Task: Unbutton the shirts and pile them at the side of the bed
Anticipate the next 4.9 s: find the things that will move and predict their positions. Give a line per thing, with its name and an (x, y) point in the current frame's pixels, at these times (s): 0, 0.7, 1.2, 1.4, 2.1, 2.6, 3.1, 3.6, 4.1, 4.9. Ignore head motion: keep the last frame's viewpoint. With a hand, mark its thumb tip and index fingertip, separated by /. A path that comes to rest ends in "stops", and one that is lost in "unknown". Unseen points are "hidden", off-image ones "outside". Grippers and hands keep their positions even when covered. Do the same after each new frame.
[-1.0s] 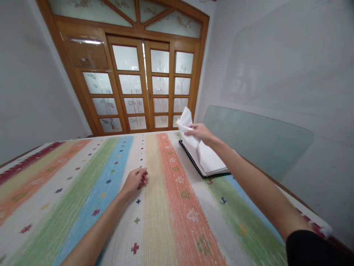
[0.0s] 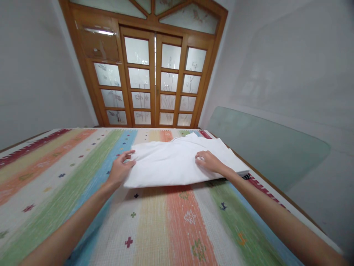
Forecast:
white button-up shirt: (174, 162) (112, 187) (117, 182) (127, 173) (136, 178) (141, 172) (139, 171) (148, 176) (148, 177) (137, 211)
left hand: (135, 161)/(134, 152) (62, 185)/(57, 189) (80, 180)/(67, 190) (99, 190)/(79, 206) (110, 176)/(114, 172) (119, 213)/(125, 194) (144, 195)/(143, 200) (137, 210)/(140, 192) (132, 198)/(137, 200) (120, 175)/(130, 168)
right hand: (197, 161)/(195, 159) (162, 194)/(158, 182) (150, 184)/(144, 186) (160, 163)/(158, 165) (152, 218)/(143, 209) (182, 172)/(180, 173) unknown

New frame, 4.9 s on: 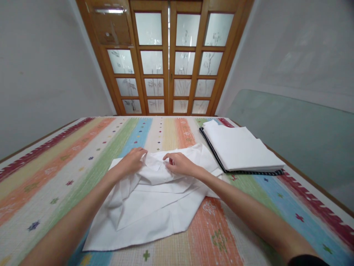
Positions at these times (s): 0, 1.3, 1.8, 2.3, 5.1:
left hand: (139, 161)/(147, 155) (165, 167)/(165, 170) (164, 162)/(163, 168) (153, 152)/(153, 159) (70, 153)/(80, 140)
right hand: (169, 165)/(164, 161) (167, 166)/(168, 165) (167, 166)/(168, 164) (173, 161)/(171, 159) (217, 136)/(215, 141)

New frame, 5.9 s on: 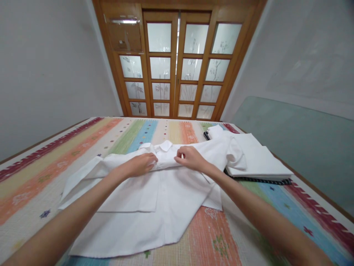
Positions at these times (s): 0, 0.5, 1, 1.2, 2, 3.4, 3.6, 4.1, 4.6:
left hand: (153, 165)/(158, 164) (157, 159)/(157, 158) (160, 165)/(162, 166) (161, 164)/(158, 167) (160, 164)/(158, 167) (160, 169)/(160, 168) (159, 169)/(160, 168) (160, 159)/(157, 160) (141, 136)/(137, 136)
right hand: (177, 158)/(179, 161) (156, 166)/(161, 169) (163, 164)/(165, 168) (164, 163)/(165, 167) (160, 167)/(164, 170) (163, 167)/(165, 169) (163, 166)/(165, 169) (172, 154)/(174, 158) (191, 132)/(192, 137)

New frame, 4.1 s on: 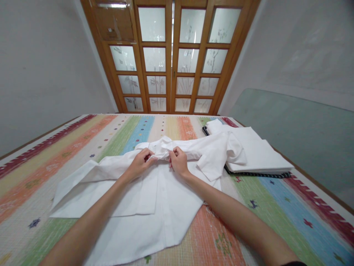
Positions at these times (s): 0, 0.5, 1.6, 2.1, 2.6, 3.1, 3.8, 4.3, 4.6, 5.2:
white button-up shirt: (155, 192) (156, 188) (162, 193) stops
left hand: (157, 158)/(154, 159) (135, 134)/(131, 135) (163, 159)/(163, 157) (166, 162)/(167, 163) (166, 162)/(165, 165) (168, 164)/(166, 168) stops
right hand: (170, 152)/(172, 155) (190, 128)/(191, 133) (166, 150)/(166, 158) (169, 155)/(171, 168) (167, 159)/(171, 168) (165, 163)/(172, 168) stops

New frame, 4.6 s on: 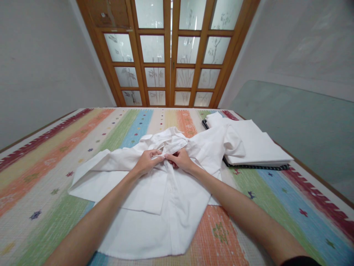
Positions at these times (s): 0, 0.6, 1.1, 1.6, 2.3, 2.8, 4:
left hand: (165, 158)/(164, 158) (165, 159)/(164, 160) (165, 161)/(167, 161) (165, 160)/(168, 158) (167, 157)/(167, 158) (153, 144)/(151, 145) (162, 158)/(164, 159)

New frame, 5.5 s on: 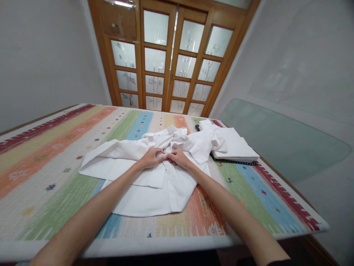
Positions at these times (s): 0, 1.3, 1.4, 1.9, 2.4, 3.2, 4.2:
white button-up shirt: (159, 170) (159, 173) (160, 172) (161, 172) (163, 171) (164, 162) (162, 168)
left hand: (167, 158)/(165, 157) (164, 157)/(163, 157) (164, 157)/(163, 157) (167, 155)/(166, 156) (168, 154)/(162, 154) (159, 135)/(154, 137) (168, 158)/(166, 160)
right hand: (166, 156)/(169, 162) (165, 153)/(169, 159) (165, 153)/(169, 159) (168, 150)/(170, 159) (171, 147)/(172, 156) (170, 142)/(171, 156) (169, 153)/(172, 159)

